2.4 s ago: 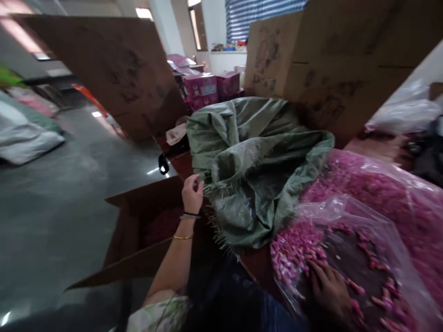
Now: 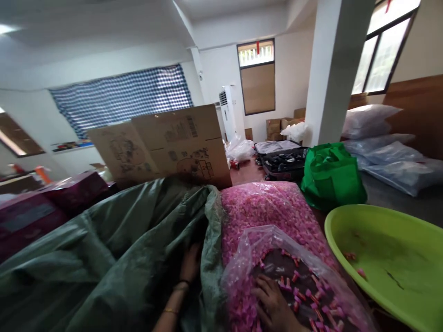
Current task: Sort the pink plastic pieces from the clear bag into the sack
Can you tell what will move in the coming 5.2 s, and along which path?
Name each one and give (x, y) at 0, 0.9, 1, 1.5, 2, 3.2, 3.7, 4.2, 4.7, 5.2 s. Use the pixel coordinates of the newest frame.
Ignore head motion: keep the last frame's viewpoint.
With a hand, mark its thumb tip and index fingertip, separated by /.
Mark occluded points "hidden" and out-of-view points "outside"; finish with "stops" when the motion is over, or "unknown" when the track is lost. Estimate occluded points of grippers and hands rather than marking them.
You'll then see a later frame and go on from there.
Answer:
small clear plastic holder: hidden hidden hidden (186, 309) (172, 321) (169, 314) (238, 327) (236, 319) (236, 316) (231, 331)
right hand: (259, 307)/(251, 296) (260, 320)/(252, 310) (259, 322)/(249, 310) (257, 323)/(246, 312) (259, 318)/(251, 309) (269, 287)/(268, 284) (252, 322)/(249, 315) (245, 328)/(236, 318) (242, 329)/(241, 324) outside/(234, 320)

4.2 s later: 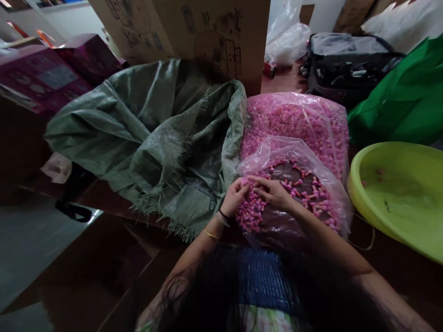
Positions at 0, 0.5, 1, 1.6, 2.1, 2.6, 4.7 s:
small clear plastic holder: (247, 185) (248, 184) (243, 189) (243, 182) (247, 195) (260, 202) hidden
left hand: (250, 185)/(246, 190) (248, 183)/(253, 179) (248, 192)/(249, 193) (249, 183)/(252, 178) (253, 194)/(255, 189) (266, 207)/(265, 204) (219, 163)/(219, 156)
right hand: (253, 191)/(247, 185) (250, 191)/(249, 190) (253, 195)/(247, 185) (251, 198)/(252, 185) (260, 197)/(256, 193) (271, 194)/(267, 196) (300, 174)/(297, 173)

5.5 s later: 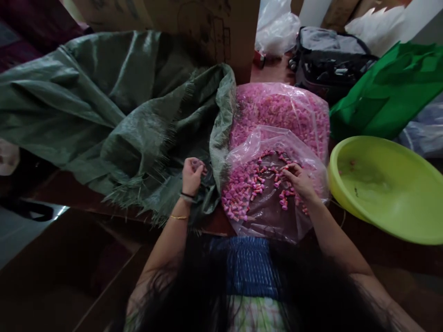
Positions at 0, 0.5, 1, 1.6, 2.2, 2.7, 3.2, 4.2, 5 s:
small clear plastic holder: (198, 166) (251, 195) (253, 190) (246, 178) (249, 180) (218, 181) hidden hidden hidden
left hand: (204, 166)/(200, 162) (256, 197)/(255, 194) (256, 196)/(259, 190) (246, 173)/(254, 173) (244, 168)/(260, 177) (210, 165)/(218, 175) unknown
right hand: (283, 171)/(284, 169) (275, 181)/(272, 180) (262, 192)/(257, 190) (265, 181)/(262, 174) (249, 195)/(247, 189) (256, 193)/(249, 185) (263, 196)/(260, 192) (288, 163)/(283, 166) (261, 178)/(258, 178)

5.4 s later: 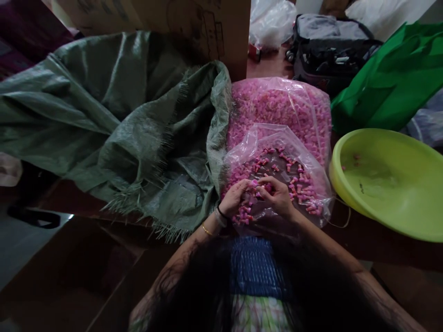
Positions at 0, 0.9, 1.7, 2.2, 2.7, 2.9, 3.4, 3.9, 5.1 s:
small clear plastic holder: (252, 185) (248, 183) (251, 196) (244, 206) hidden hidden hidden hidden hidden
small clear plastic holder: hidden hidden hidden hidden hidden hidden hidden (252, 196) (243, 193)
left hand: (250, 181)/(254, 186) (250, 183)/(250, 178) (256, 202)/(259, 195) (251, 206)/(255, 201) (74, 250)/(69, 256) (153, 205)/(153, 201) (190, 179)/(188, 171) (252, 198)/(251, 187) (248, 209)/(249, 183)
right hand: (257, 187)/(256, 182) (253, 181)/(252, 184) (255, 202)/(256, 192) (251, 210)/(243, 201) (268, 187)/(268, 181) (265, 185)/(265, 179) (271, 184)/(270, 179) (256, 197)/(250, 196) (215, 205)/(211, 197)

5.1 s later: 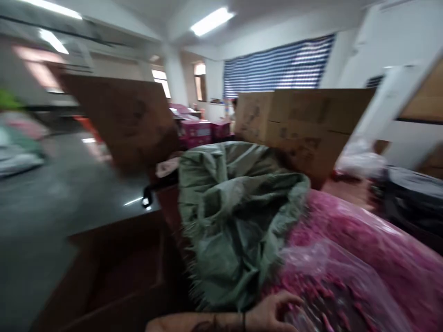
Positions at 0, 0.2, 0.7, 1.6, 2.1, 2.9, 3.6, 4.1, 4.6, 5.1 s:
small clear plastic holder: (296, 314) (293, 314) (288, 315) (273, 301) (290, 328) (285, 301) (287, 312) (286, 309) (293, 302) (278, 310)

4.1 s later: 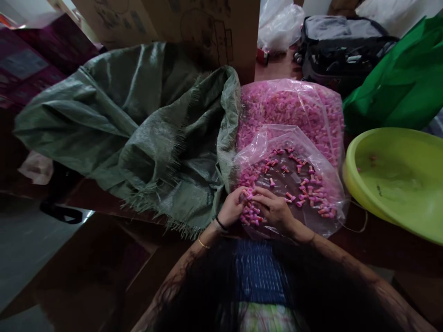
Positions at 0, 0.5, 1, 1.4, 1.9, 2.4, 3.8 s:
small clear plastic holder: (247, 195) (251, 187) (244, 198) (248, 199) (246, 199) (243, 196) (259, 211)
left hand: (254, 198)/(255, 194) (251, 198)/(257, 190) (253, 205)/(252, 201) (257, 205)/(256, 189) (242, 210)/(248, 192) (256, 203)/(247, 176) (269, 219)/(270, 215)
right hand: (254, 203)/(248, 200) (256, 192)/(256, 196) (274, 177)/(274, 176) (268, 185)/(266, 183) (250, 215)/(242, 210) (249, 202)/(242, 193) (268, 214)/(262, 211)

